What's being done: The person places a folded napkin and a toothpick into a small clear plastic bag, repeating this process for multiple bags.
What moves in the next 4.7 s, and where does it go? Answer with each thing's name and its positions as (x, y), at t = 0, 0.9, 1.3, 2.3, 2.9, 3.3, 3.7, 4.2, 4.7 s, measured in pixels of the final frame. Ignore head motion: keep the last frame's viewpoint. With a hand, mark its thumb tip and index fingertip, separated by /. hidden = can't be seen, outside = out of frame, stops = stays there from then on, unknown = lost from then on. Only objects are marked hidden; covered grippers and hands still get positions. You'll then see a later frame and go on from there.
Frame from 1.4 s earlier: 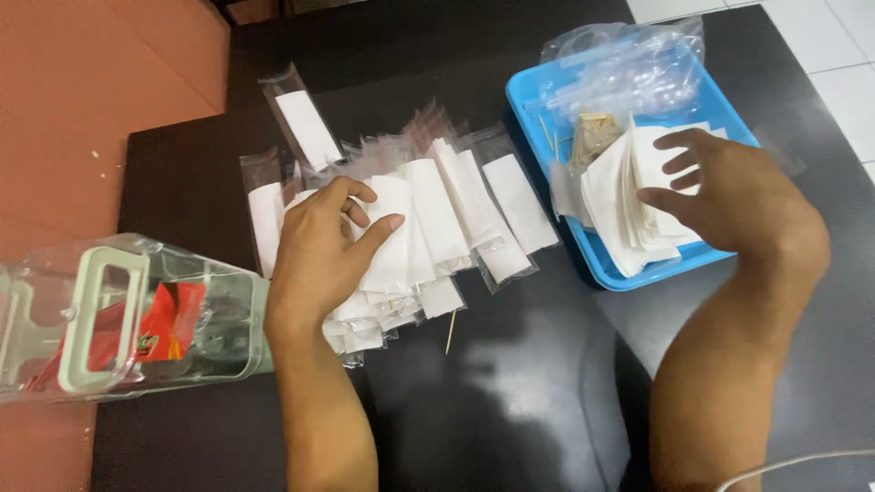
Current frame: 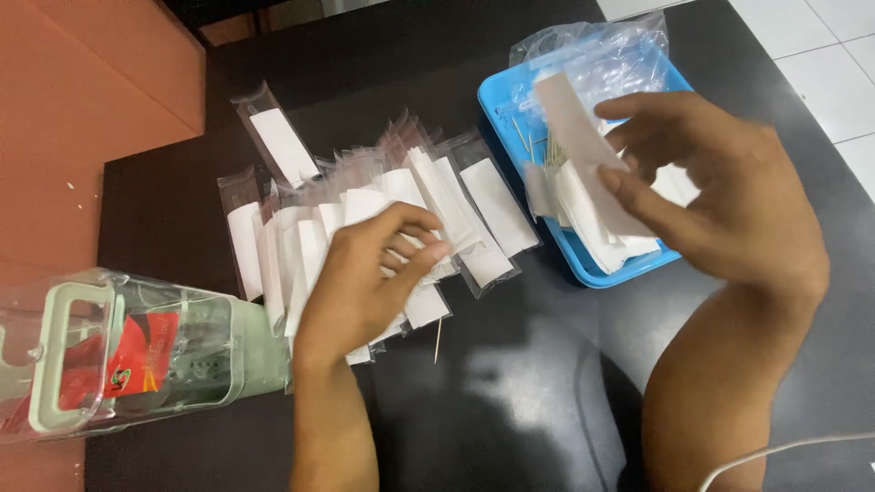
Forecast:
white paper napkin: (591, 153) (445, 199) (452, 201) (461, 234) (520, 240) (388, 191) (366, 187) (363, 187) (399, 196)
small clear plastic bag: hidden hidden hidden hidden hidden hidden hidden (583, 196) (632, 181)
left hand: (446, 248)/(438, 231) (434, 218)/(436, 180) (434, 216)/(430, 177) (435, 237)/(401, 188) (504, 287)/(500, 225) (406, 210)/(402, 182) (388, 203)/(382, 169) (388, 203)/(380, 170) (412, 212)/(366, 160)
right hand: (608, 172)/(607, 112) (493, 231)/(515, 118) (489, 248)/(498, 100) (496, 256)/(479, 252) (523, 199)/(547, 122) (537, 171)/(533, 151) (562, 242)/(577, 167) (607, 179)/(606, 182) (660, 119)/(652, 114)

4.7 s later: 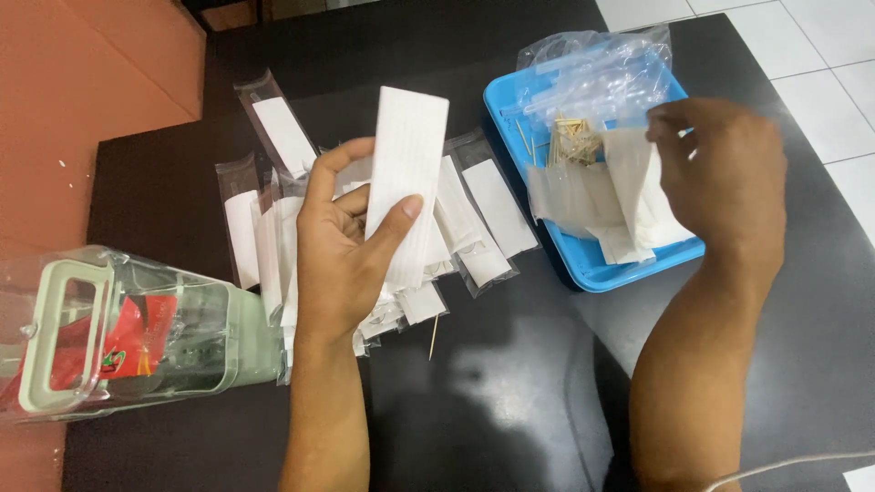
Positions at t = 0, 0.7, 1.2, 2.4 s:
white paper napkin: (406, 184) (457, 200) (437, 190) (588, 85)
small clear plastic bag: (632, 184) (434, 185) (404, 237) (417, 232)
left hand: (418, 201)/(375, 147) (373, 171)/(450, 183) (413, 193)/(425, 185) (386, 198)/(415, 188)
right hand: (662, 125)/(654, 120) (507, 310)/(480, 297) (496, 302)/(482, 237) (590, 159)/(606, 115)

